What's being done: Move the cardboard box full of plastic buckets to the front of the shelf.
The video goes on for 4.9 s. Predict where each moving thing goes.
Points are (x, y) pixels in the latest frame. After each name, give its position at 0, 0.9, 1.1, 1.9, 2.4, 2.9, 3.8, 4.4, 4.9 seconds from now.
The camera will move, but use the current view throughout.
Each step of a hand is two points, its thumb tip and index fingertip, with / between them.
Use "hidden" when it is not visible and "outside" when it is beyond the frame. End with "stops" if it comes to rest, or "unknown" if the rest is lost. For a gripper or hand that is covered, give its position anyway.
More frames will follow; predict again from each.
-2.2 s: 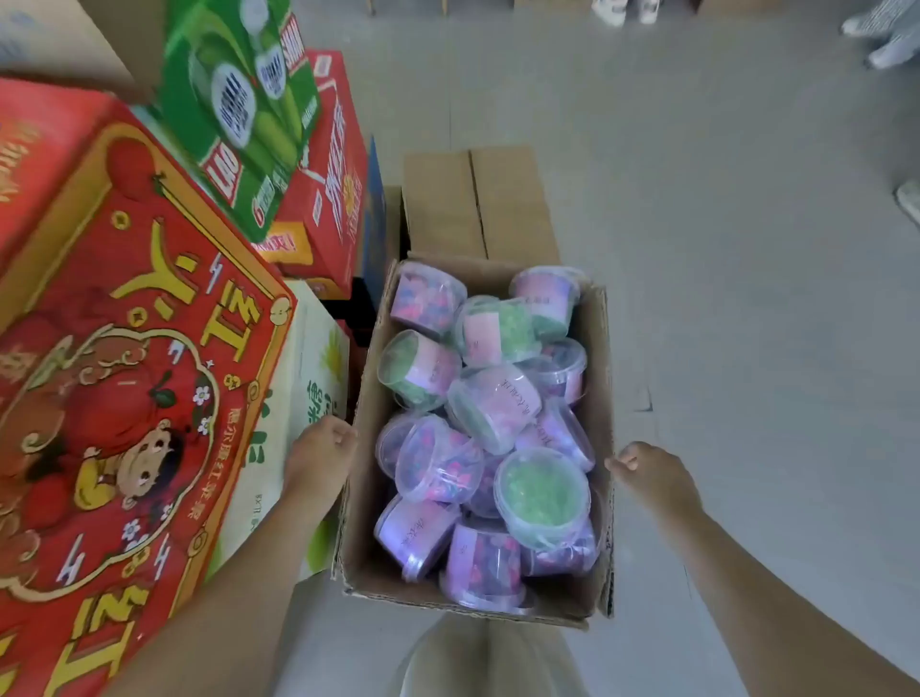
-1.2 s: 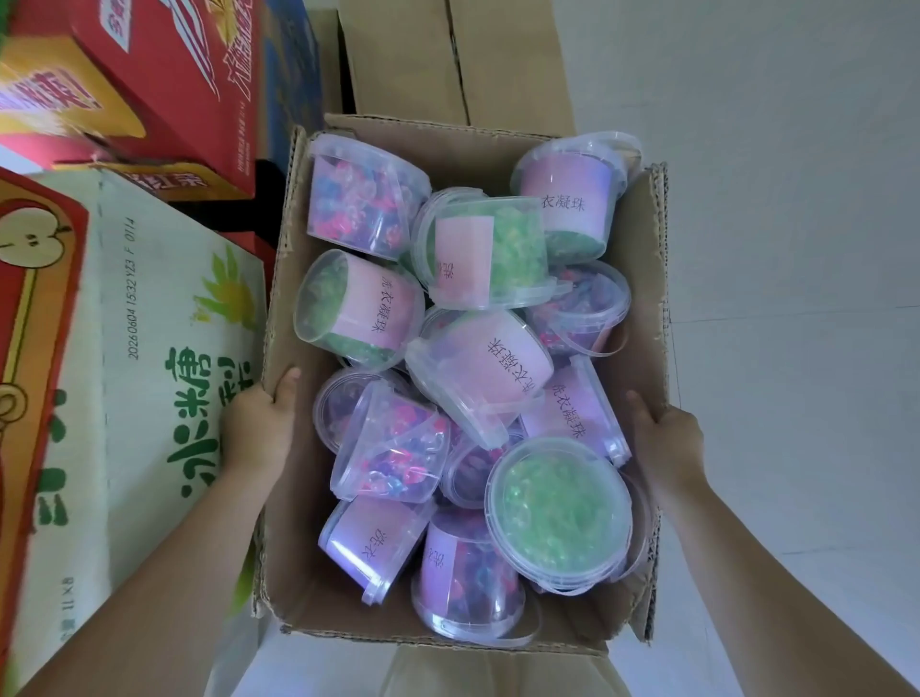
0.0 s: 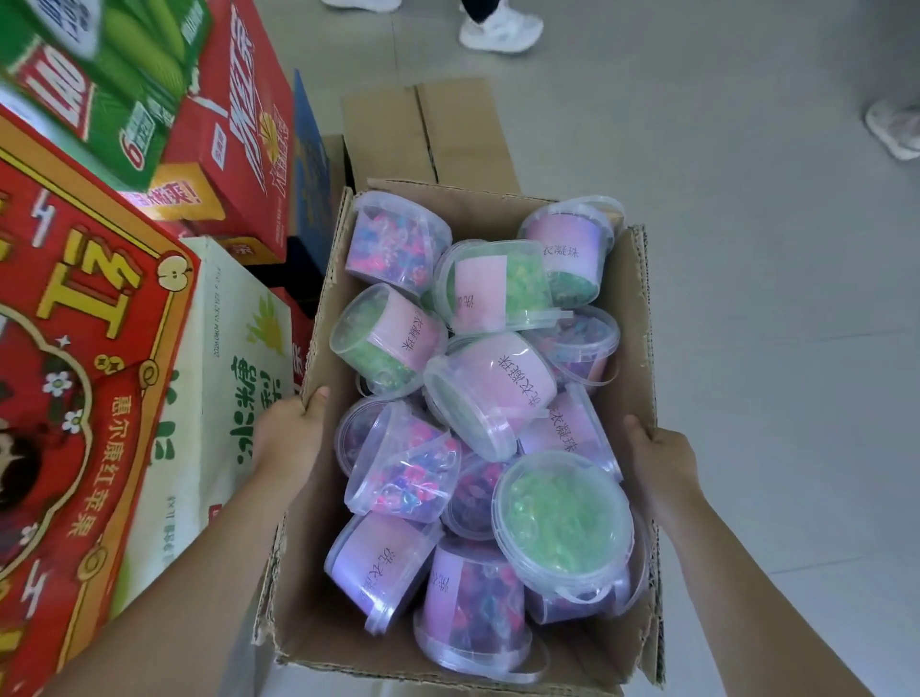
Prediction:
open cardboard box: (471, 438) (729, 420) (762, 372) (718, 43) outside outside outside outside outside
left hand: (320, 385)/(305, 432) (579, 425)/(553, 481) (636, 367)/(601, 418) outside outside outside outside outside outside
right hand: (629, 416)/(633, 459) outside outside outside outside outside outside outside outside

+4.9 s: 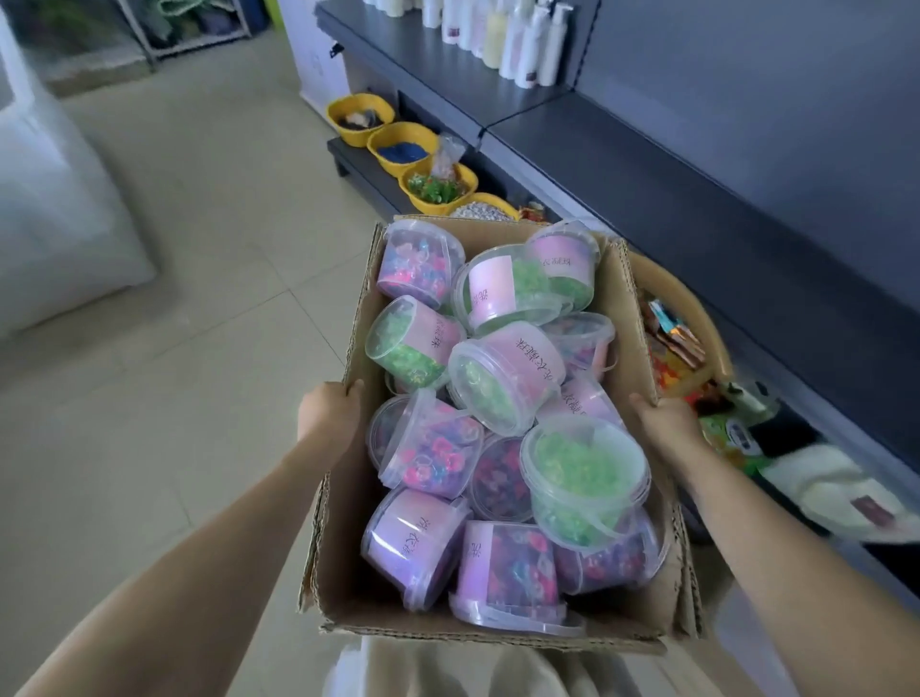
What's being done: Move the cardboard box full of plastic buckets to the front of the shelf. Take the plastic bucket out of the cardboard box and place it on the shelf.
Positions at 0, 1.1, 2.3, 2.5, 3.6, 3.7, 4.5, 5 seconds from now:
open cardboard box: (497, 431) (544, 382) (556, 391) (542, 391) stops
clear bucket of green pods: (505, 289) (505, 289) (505, 289) (505, 289) (516, 308) (516, 310) (497, 296) (503, 297)
clear bucket of green pods: (506, 377) (506, 377) (506, 377) (506, 377) (554, 325) stops
left hand: (352, 379)/(341, 415) (476, 412)/(488, 439) (463, 357)/(474, 361) (456, 310)/(458, 319) (526, 301)/(528, 282) (519, 310)/(524, 286) (510, 284)/(493, 294) (522, 282)/(500, 292)
right hand: (630, 397)/(637, 418) (606, 303)/(624, 319) (627, 310)/(632, 313) (625, 314)/(629, 317) (552, 314)/(577, 326) (545, 319)/(576, 336) (529, 329)/(556, 371) (536, 338)/(581, 352)

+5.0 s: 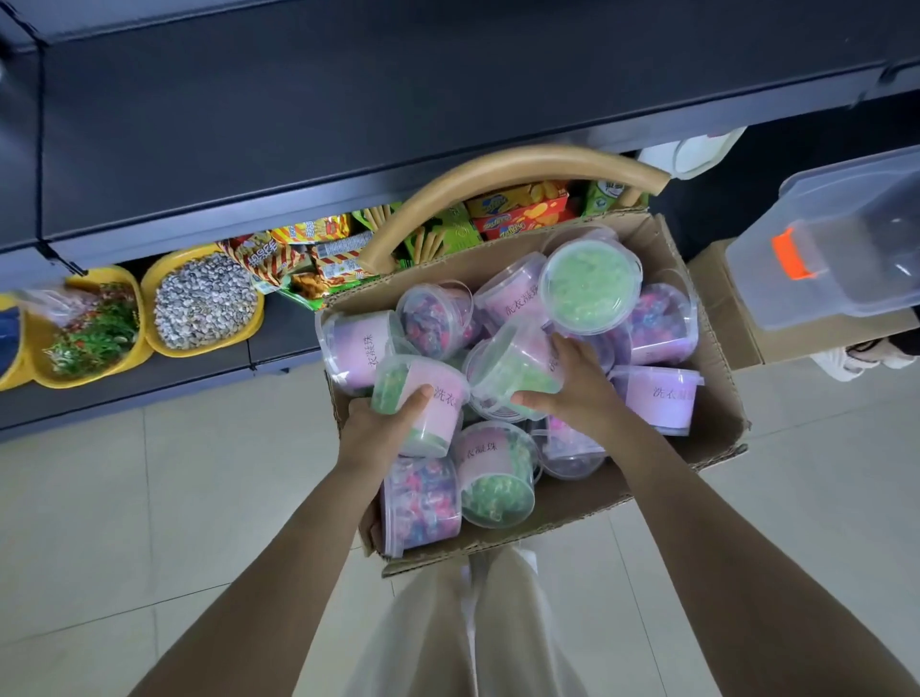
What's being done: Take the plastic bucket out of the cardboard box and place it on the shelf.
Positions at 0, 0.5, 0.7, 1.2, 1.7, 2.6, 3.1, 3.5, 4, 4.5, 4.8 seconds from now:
clear bucket of green pods: (420, 402) (366, 412) (94, 416) hidden hidden hidden hidden hidden hidden hidden hidden
clear bucket of green pods: (515, 371) (504, 389) (407, 328) hidden hidden hidden hidden hidden hidden hidden hidden
left hand: (432, 379)/(401, 395) (357, 395)/(361, 404) (9, 433)/(104, 359) unknown
right hand: (512, 392)/(546, 334) (505, 390)/(529, 352) (425, 344)/(447, 291) unknown

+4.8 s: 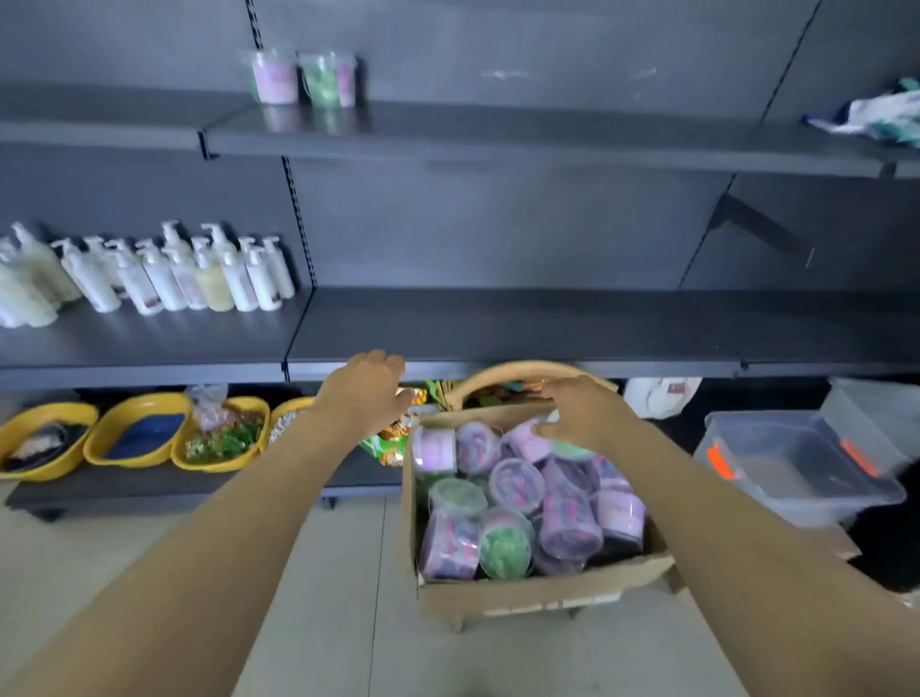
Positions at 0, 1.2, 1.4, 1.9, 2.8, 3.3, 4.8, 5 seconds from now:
clear bucket of pink and blue pods: (450, 546) (454, 527) (453, 526) (447, 522) (443, 414) (234, 208) (306, 15) (289, 8)
clear bucket of green pods: (506, 545) (504, 540) (502, 544) (519, 494) (510, 414) (374, 254) (415, 83) (411, 92)
left hand: (406, 376)/(394, 363) (454, 540)/(441, 577) (458, 542)/(448, 572) (458, 513)/(430, 566) (453, 430)/(424, 443) (263, 226)/(238, 220) (329, 45)/(300, 9) (314, 36)/(280, 2)
right hand: (529, 419)/(542, 393) (501, 516)/(520, 540) (490, 517)/(513, 541) (516, 483)/(522, 511) (511, 418)/(519, 407) (358, 257)/(393, 233) (393, 74)/(422, 62) (384, 84)/(415, 71)

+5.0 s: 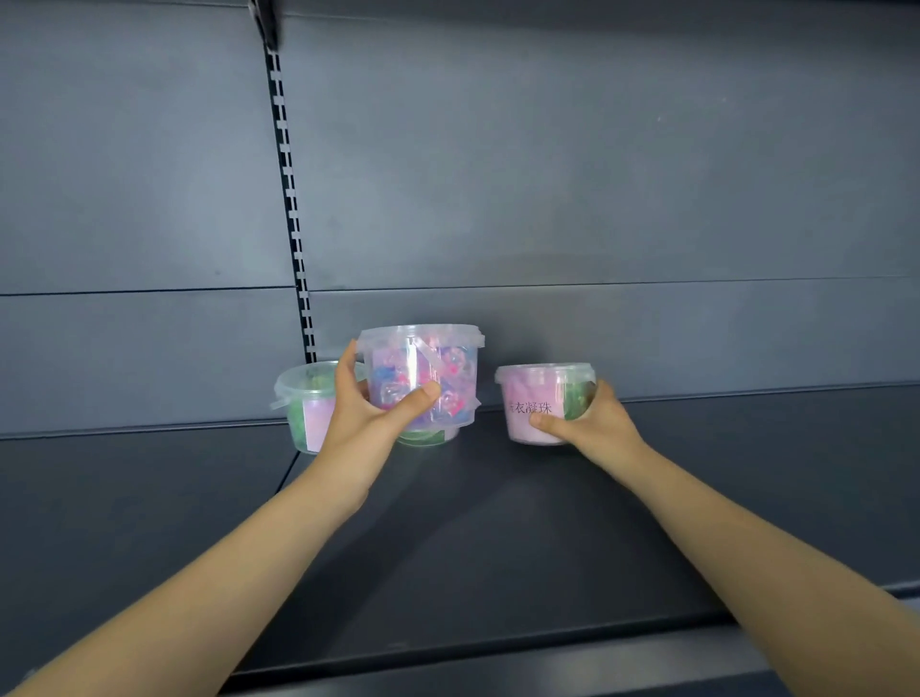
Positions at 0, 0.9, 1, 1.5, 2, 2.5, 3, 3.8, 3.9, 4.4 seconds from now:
clear bucket of pink and blue pods: (421, 377) (407, 412) (403, 431) hidden hidden hidden outside (833, 376) (827, 376) (836, 376)
clear bucket of green pods: (546, 402) (513, 394) stops
left hand: (443, 391)/(375, 334) (428, 425)/(349, 366) (434, 445)/(344, 379) unknown
right hand: (532, 420)/(570, 387) (544, 434)/(574, 453) (551, 439)/(567, 459) unknown

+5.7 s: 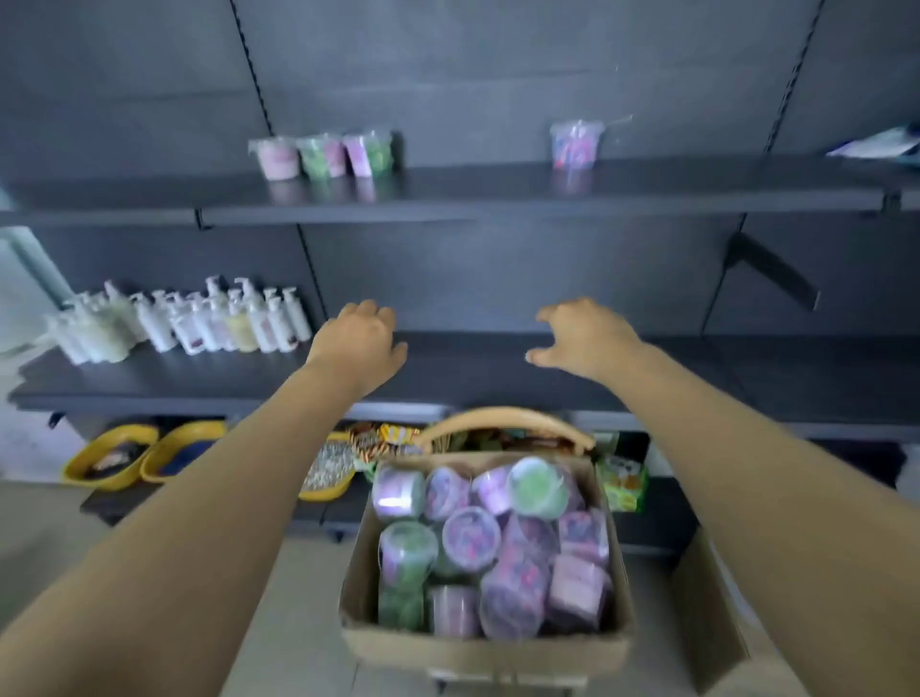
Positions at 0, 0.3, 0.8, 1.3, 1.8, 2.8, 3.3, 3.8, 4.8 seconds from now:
clear bucket of pink and blue pods: (471, 537) (471, 537) (471, 537) (468, 532) (473, 538) (450, 536) (452, 544) (435, 519) (309, 251)
clear bucket of pink and blue pods: (515, 593) (515, 593) (515, 593) (521, 593) (510, 610) (503, 578) (500, 582) (505, 544) (426, 246)
left hand: (401, 337)/(384, 320) (361, 477)/(351, 463) (384, 535)/(382, 534) (453, 546)/(438, 516) (467, 561)/(451, 507) (458, 505)/(440, 515) (469, 529)/(432, 509) (447, 501)/(419, 490) (294, 222)/(260, 192)
right hand: (527, 354)/(541, 321) (497, 503)/(508, 479) (492, 573)/(506, 553) (512, 589)/(520, 558) (519, 567)/(522, 566) (475, 571)/(513, 558) (481, 562)/(520, 554) (490, 519)/(524, 522) (405, 232)/(450, 211)

